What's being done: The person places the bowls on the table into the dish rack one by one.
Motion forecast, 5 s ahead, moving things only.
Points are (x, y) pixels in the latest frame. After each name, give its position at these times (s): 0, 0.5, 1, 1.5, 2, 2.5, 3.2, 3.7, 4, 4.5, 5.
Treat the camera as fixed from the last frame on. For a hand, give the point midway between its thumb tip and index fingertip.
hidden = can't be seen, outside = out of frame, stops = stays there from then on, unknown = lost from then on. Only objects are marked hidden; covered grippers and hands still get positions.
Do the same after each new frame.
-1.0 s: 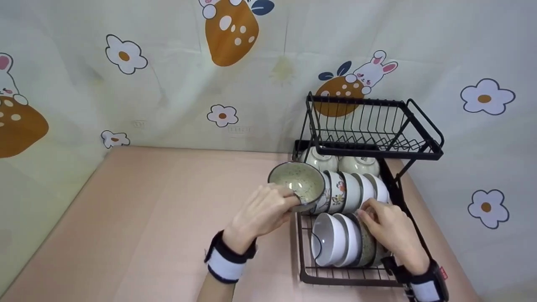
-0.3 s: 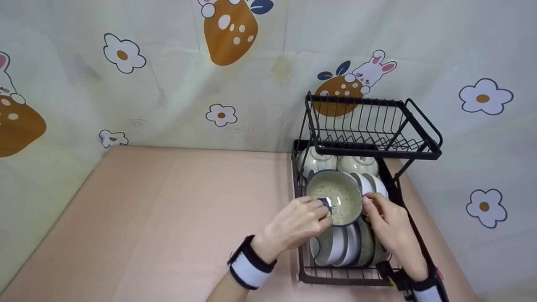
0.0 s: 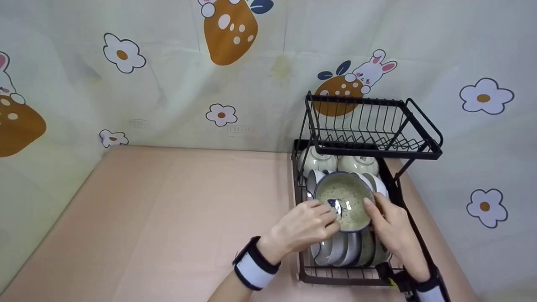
speckled green bowl with blue fish: (345, 201) (352, 203) (355, 202) (370, 202) (377, 200) (392, 198) (412, 202) (417, 211) (415, 216) (405, 226) (395, 235)
left hand: (329, 225) (338, 229) (343, 229) (337, 218) (302, 220) (299, 231) stops
right hand: (363, 198) (367, 196) (369, 191) (383, 187) (391, 186) (407, 186) (430, 188) (423, 195) (415, 198) (397, 206) (386, 213)

